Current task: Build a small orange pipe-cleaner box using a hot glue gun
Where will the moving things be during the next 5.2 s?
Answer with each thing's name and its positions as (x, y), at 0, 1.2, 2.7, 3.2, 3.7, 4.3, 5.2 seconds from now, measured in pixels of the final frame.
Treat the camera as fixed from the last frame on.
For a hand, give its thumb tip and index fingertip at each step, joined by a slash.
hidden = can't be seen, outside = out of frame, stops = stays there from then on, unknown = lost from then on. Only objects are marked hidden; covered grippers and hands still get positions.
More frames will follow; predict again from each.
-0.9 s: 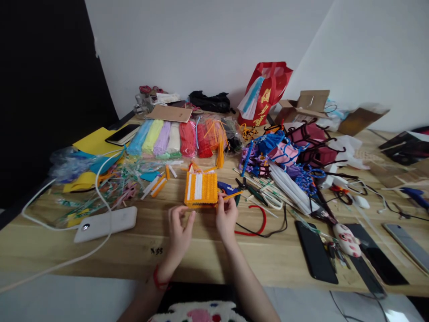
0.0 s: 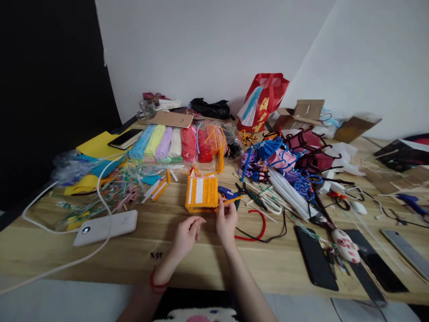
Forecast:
left hand: (202, 219)/(205, 224) (201, 208)/(206, 207) (199, 200)/(200, 198) (205, 205)/(208, 199) (208, 208)/(212, 208) (206, 209)/(211, 207) (204, 206)/(209, 200)

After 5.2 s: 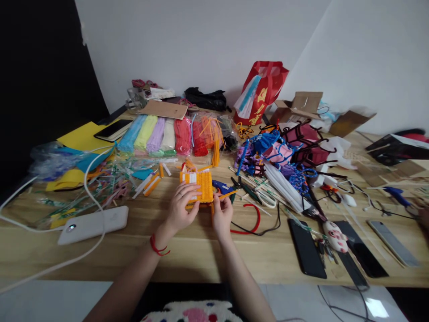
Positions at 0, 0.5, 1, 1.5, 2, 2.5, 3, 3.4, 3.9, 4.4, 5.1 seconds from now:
orange and white pipe-cleaner box: (197, 186) (197, 186) (197, 186) (197, 187) (195, 187) (195, 186) (194, 187) (193, 187) (189, 180) (189, 180) (185, 179)
short orange pipe-cleaner strip: (227, 195) (226, 196) (226, 196) (227, 196) (226, 197) (225, 199) (218, 217) (211, 222) (189, 213) (191, 213) hidden
left hand: (198, 202)/(203, 196) (200, 202)/(203, 201) (201, 204)/(203, 190) (201, 200)/(204, 196) (205, 213)/(212, 197) (201, 210)/(211, 197) (201, 211)/(211, 198) (200, 210)/(208, 198) (187, 201)/(195, 191) (186, 200)/(186, 205) (181, 193)/(182, 193)
right hand: (217, 196)/(215, 200) (217, 196)/(215, 200) (217, 196)/(215, 199) (217, 196)/(215, 200) (217, 197)/(216, 203) (217, 199)/(215, 200) (213, 208)/(209, 206) (208, 212)/(205, 206) (207, 210)/(206, 199) (224, 194)/(226, 199) (219, 191)/(229, 196)

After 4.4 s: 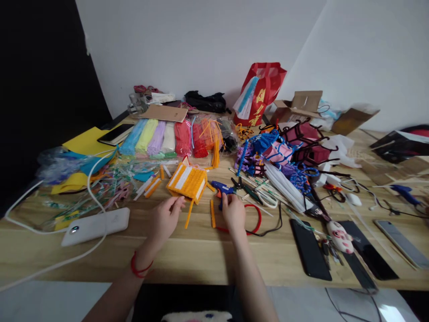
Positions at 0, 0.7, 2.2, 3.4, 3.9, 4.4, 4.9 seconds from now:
orange and white pipe-cleaner box: (188, 181) (184, 180) (184, 183) hidden (188, 191) stops
blue hot glue gun: (224, 189) (223, 188) (225, 187) (238, 213) (226, 215) stops
left hand: (185, 200)/(185, 205) (180, 193)/(180, 194) (183, 209)/(187, 206) unknown
right hand: (224, 194)/(225, 199) (219, 191)/(229, 196) (220, 193)/(226, 195) (229, 219)/(233, 222) (220, 220)/(222, 225) stops

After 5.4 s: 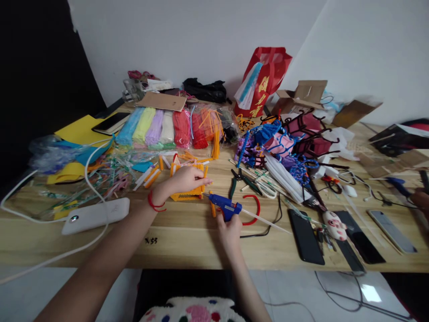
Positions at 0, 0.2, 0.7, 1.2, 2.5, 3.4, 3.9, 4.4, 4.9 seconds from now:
blue hot glue gun: (225, 206) (225, 206) (234, 198) (228, 182) (221, 183) stops
left hand: (211, 180)/(195, 186) (210, 180)/(195, 187) (210, 182)/(201, 186) (198, 203)/(201, 200) (190, 201)/(192, 204) stops
right hand: (220, 211)/(222, 217) (220, 211)/(223, 218) (225, 201)/(226, 208) (224, 185)/(226, 195) (201, 199)/(197, 193) (202, 196)/(201, 194) stops

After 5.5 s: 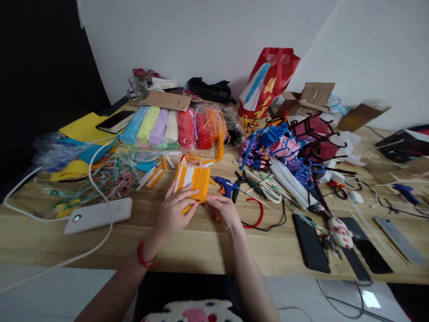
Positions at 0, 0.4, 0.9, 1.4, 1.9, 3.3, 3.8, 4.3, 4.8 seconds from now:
right hand: (207, 200)/(206, 198) (206, 199)/(206, 198) (206, 199)/(205, 198) (205, 200)/(205, 198) (205, 201)/(204, 198) (205, 201)/(204, 197) (206, 200)/(204, 197) (213, 213)/(212, 207) (218, 217)/(218, 214)

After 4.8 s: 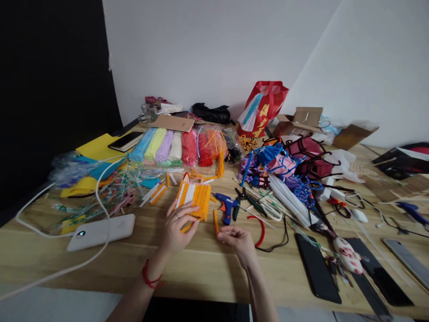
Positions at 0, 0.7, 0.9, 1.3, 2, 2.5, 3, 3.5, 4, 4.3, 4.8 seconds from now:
short orange pipe-cleaner strip: (186, 226) (186, 227) (186, 226) (186, 227) (181, 228) (176, 226) (159, 228) (168, 226) (197, 227) stops
left hand: (196, 220)/(197, 223) (195, 220)/(197, 223) (195, 220)/(197, 223) (195, 219)/(196, 223) (191, 220)/(194, 222) (187, 219)/(188, 221) (172, 221)/(174, 224) (181, 220)/(182, 220) (201, 220)/(204, 223) stops
right hand: (219, 235)/(219, 232) (226, 217)/(223, 224) (230, 216)/(225, 222) (205, 235)/(203, 231) (202, 223)/(207, 222) (188, 220)/(199, 216) (202, 217)/(208, 213) (201, 215)/(207, 209) (202, 223)/(202, 213) (212, 218)/(212, 213) (211, 216)/(206, 214)

